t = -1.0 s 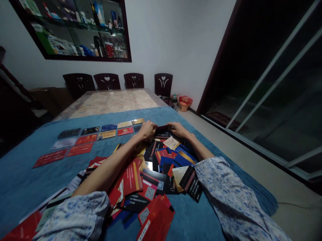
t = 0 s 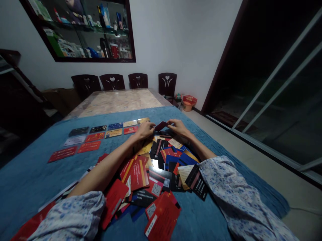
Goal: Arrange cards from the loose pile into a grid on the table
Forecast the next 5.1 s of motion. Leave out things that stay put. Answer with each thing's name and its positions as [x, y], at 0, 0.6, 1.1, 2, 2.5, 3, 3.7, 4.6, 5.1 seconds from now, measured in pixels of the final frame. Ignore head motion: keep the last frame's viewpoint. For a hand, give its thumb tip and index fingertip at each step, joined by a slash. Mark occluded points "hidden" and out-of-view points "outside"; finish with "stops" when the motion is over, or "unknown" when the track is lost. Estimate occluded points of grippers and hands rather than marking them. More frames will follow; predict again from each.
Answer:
red card with white text: [160, 126] [159, 125] [154, 128] [153, 130] [152, 131] [149, 132] [133, 138] [100, 147] [89, 149]
left hand: [154, 128]/[157, 126] [156, 125]/[159, 123] [148, 127]/[150, 127] [146, 130]/[148, 126] [145, 136]/[148, 129] [142, 137]/[145, 130] [127, 145]/[130, 135] [91, 154]/[99, 143] [81, 157]/[90, 147]
right hand: [167, 126]/[165, 126] [162, 127]/[160, 126] [158, 134]/[156, 126] [159, 133]/[156, 125] [158, 134]/[156, 126] [156, 136]/[154, 127] [141, 143]/[140, 134] [109, 152]/[112, 144] [99, 153]/[103, 147]

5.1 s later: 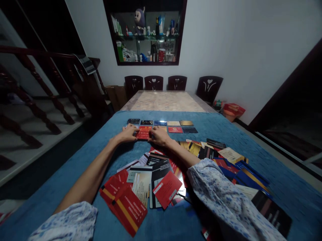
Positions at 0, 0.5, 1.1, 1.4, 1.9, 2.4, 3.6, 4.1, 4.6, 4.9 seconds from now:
left hand: [136, 139]/[141, 133] [135, 140]/[139, 136] [136, 139]/[139, 135] [136, 138]/[139, 137] [137, 138]/[139, 137] [137, 138]/[139, 138] [173, 148]/[188, 147] [164, 146]/[172, 143] [165, 144]/[168, 144] [166, 145]/[166, 147]
right hand: [148, 141]/[150, 136] [146, 140]/[149, 136] [147, 139]/[148, 137] [147, 139]/[148, 137] [148, 138]/[148, 137] [162, 137]/[159, 135] [189, 140]/[185, 140] [178, 144]/[177, 142] [172, 149]/[176, 146] [174, 147]/[174, 144]

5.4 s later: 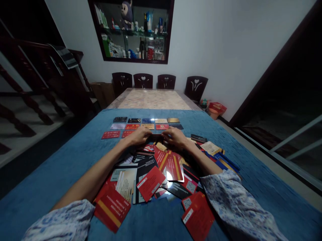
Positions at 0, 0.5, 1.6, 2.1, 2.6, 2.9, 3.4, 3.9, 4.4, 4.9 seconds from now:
gold card: [156, 137] [155, 134] [157, 134] [160, 133] [166, 128] [171, 126] [176, 119] stops
left hand: [148, 137]/[151, 139] [149, 136]/[155, 132] [150, 139]/[154, 131] [152, 138]/[155, 131] [159, 134]/[160, 128] [163, 131]/[164, 127] [169, 125]/[169, 121] [170, 122]/[171, 119] [168, 122]/[169, 120] [168, 123]/[169, 121]
right hand: [162, 136]/[162, 138] [165, 134]/[160, 129] [164, 138]/[159, 129] [164, 138]/[161, 129] [170, 134]/[168, 128] [175, 131]/[173, 127] [180, 124]/[178, 121] [180, 122]/[178, 120] [179, 123]/[177, 121] [178, 122]/[175, 120]

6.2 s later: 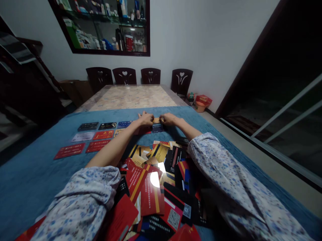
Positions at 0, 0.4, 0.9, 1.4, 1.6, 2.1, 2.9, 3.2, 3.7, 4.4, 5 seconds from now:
black card with white text: [183, 141] [183, 141] [183, 141] [183, 141] [183, 139] [182, 138] [182, 139] [181, 136] [178, 133] stops
left hand: [151, 125]/[153, 121] [152, 124]/[154, 120] [155, 129]/[161, 124] [169, 137]/[173, 134] [175, 139]/[179, 138] [178, 143]/[180, 141] [179, 139]/[178, 140] [174, 134]/[175, 137] [168, 133]/[173, 129] [168, 137]/[172, 129] [169, 137]/[171, 128]
right hand: [162, 122]/[159, 120] [170, 124]/[164, 120] [183, 131]/[176, 131] [190, 137]/[185, 137] [189, 140]/[187, 138] [186, 142]/[183, 140] [185, 142]/[181, 138] [187, 138]/[183, 138] [185, 135]/[180, 127] [184, 137]/[178, 128] [181, 138]/[178, 128]

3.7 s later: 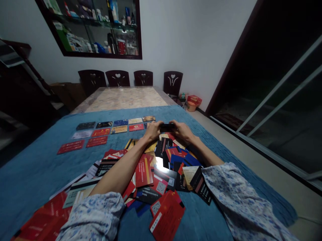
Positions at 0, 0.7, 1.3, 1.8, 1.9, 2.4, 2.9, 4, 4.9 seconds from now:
black card with white text: [167, 128] [166, 128] [166, 128] [166, 128] [166, 128] [165, 131] [159, 133] [133, 138] [104, 134]
left hand: [159, 129]/[164, 125] [159, 132]/[162, 125] [160, 132]/[162, 125] [160, 132]/[162, 126] [160, 132]/[162, 126] [158, 134]/[158, 130] [152, 137]/[154, 132] [124, 144]/[127, 138] [94, 142]/[100, 136]
right hand: [174, 130]/[169, 124] [172, 132]/[168, 124] [171, 133]/[168, 124] [171, 133]/[168, 126] [171, 133]/[168, 126] [170, 134]/[166, 128] [164, 137]/[161, 130] [139, 143]/[138, 135] [111, 139]/[112, 133]

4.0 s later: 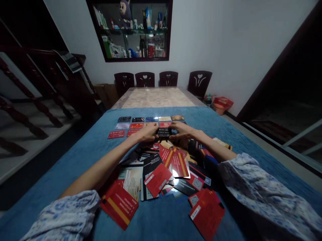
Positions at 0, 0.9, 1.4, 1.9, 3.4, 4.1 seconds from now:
black card with white text: [164, 133] [139, 126] [126, 120] [123, 119] stops
left hand: [156, 137]/[159, 132] [132, 132]/[136, 127] [122, 125]/[126, 122] unknown
right hand: [169, 138]/[168, 131] [145, 131]/[145, 126] [133, 126]/[135, 122] [131, 122]/[128, 118] [131, 122]/[128, 121] [133, 120]/[130, 118]

